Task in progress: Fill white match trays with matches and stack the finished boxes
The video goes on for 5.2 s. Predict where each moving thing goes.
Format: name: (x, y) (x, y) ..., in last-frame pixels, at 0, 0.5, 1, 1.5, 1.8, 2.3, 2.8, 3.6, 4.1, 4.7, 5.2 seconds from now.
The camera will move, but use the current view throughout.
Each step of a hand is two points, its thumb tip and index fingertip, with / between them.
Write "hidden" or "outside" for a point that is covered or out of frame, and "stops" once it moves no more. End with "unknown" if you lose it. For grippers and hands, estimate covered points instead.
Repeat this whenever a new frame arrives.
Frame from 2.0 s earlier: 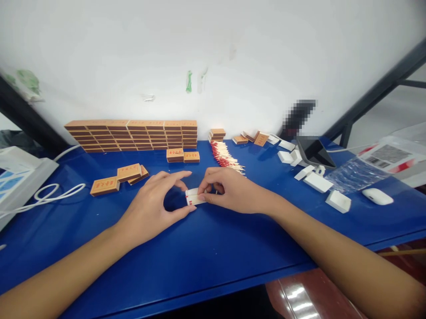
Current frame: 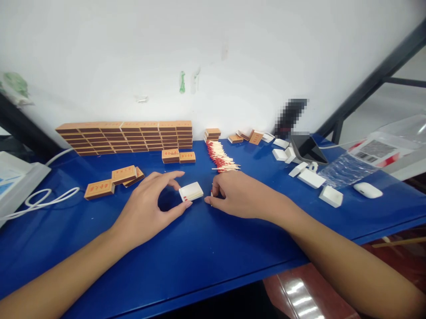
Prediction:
small bunch of red-tipped matches: hidden (212, 185) (211, 186) (211, 193) (211, 193) (211, 193) (211, 193) (211, 193) (209, 194) (207, 183) (201, 188)
right hand: (207, 199)/(218, 200) (217, 187)/(223, 192) (216, 188)/(221, 192) (220, 182)/(221, 180) (217, 182)/(217, 184) (216, 181)/(217, 183) (210, 175)/(208, 179) (215, 190)/(220, 192) (209, 195)/(214, 195) (210, 183)/(213, 185) (204, 189)/(207, 189)

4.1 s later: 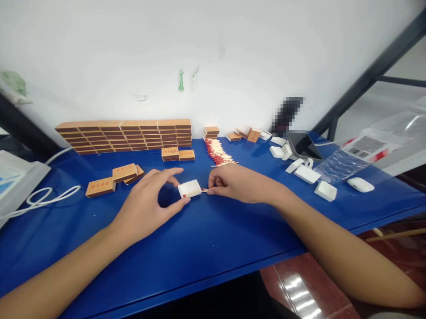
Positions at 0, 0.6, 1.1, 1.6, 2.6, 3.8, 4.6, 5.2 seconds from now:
white match tray: (190, 189) (190, 189) (191, 190) (191, 190) (191, 191) (196, 195) stops
small bunch of red-tipped matches: (209, 191) (207, 180) (200, 184) (198, 187) (193, 190) hidden hidden hidden
left hand: (186, 195)/(185, 170) (185, 196)/(185, 170) (186, 197)/(188, 170) (186, 198)/(188, 171) (188, 197)/(189, 172) (191, 202)/(191, 177) stops
right hand: (209, 191)/(213, 191) (209, 180)/(213, 182) (203, 185)/(206, 185) (201, 186)/(205, 186) (197, 187)/(200, 187) (227, 186)/(232, 187) (248, 187)/(247, 186) (241, 187)/(240, 189)

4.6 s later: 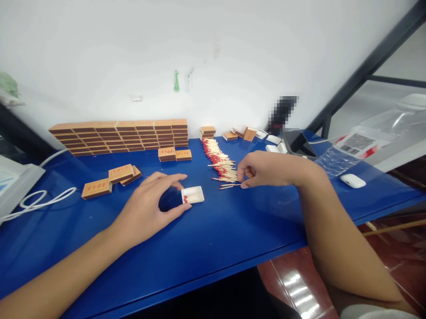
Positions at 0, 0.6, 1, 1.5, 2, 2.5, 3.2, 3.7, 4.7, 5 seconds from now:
small bunch of red-tipped matches: (228, 186) (228, 187) (227, 188) (221, 189) (214, 190) (215, 192) (214, 191) (205, 185) (193, 196) hidden
right hand: (244, 185)/(243, 184) (237, 185)/(236, 188) (233, 191)/(235, 186) (224, 191)/(229, 195) (221, 189)/(222, 193) (220, 192)/(222, 193) (219, 193)/(223, 195) (210, 188)/(215, 189) (218, 167)/(219, 170) (232, 180)/(233, 180)

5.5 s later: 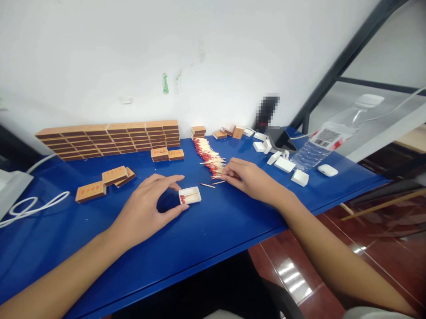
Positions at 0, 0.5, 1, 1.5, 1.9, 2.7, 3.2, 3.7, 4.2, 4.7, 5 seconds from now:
small bunch of red-tipped matches: hidden (218, 192) (221, 194) (220, 195) (220, 198) (192, 203) hidden hidden hidden hidden hidden
right hand: (223, 176)/(226, 179) (225, 191)/(225, 193) (233, 190)/(234, 195) (226, 192)/(227, 195) (224, 194)/(224, 199) (213, 189)/(212, 191) (219, 183)/(220, 187) (220, 177)/(217, 179) (214, 175)/(214, 179) (203, 185)/(206, 185) (210, 187)/(212, 187)

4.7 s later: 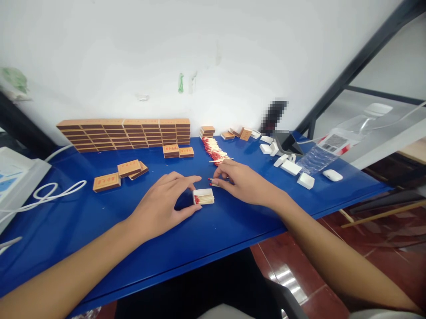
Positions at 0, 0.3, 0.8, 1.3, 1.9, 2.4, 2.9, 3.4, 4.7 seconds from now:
small bunch of red-tipped matches: (216, 184) (217, 184) (217, 189) (216, 190) (207, 193) (206, 193) (203, 196) hidden hidden
right hand: (214, 182)/(216, 182) (220, 184)/(222, 184) (230, 183)/(231, 188) (217, 193)/(219, 190) (216, 192)/(218, 194) (214, 190)/(216, 190) (215, 197)/(216, 194) (212, 193)/(212, 194) (206, 195)/(205, 198)

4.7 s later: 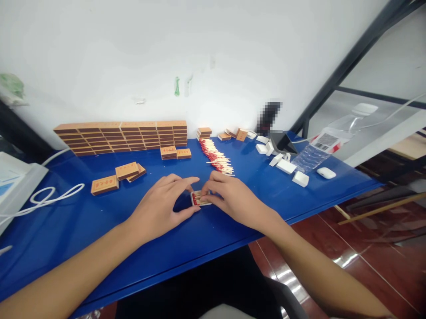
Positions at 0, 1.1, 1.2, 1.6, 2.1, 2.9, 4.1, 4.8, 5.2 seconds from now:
small bunch of red-tipped matches: hidden (226, 181) (226, 181) (221, 182) (203, 193) (200, 196) hidden hidden hidden
small bunch of red-tipped matches: hidden hidden hidden hidden hidden (226, 174) (221, 182) (200, 197) hidden
right hand: (204, 196)/(203, 198) (231, 179)/(232, 179) (232, 179)/(231, 181) (228, 180)/(228, 184) (210, 188)/(210, 190) (231, 173)/(230, 175) (227, 180)/(228, 184) (219, 184)/(217, 186) (231, 174)/(230, 175)

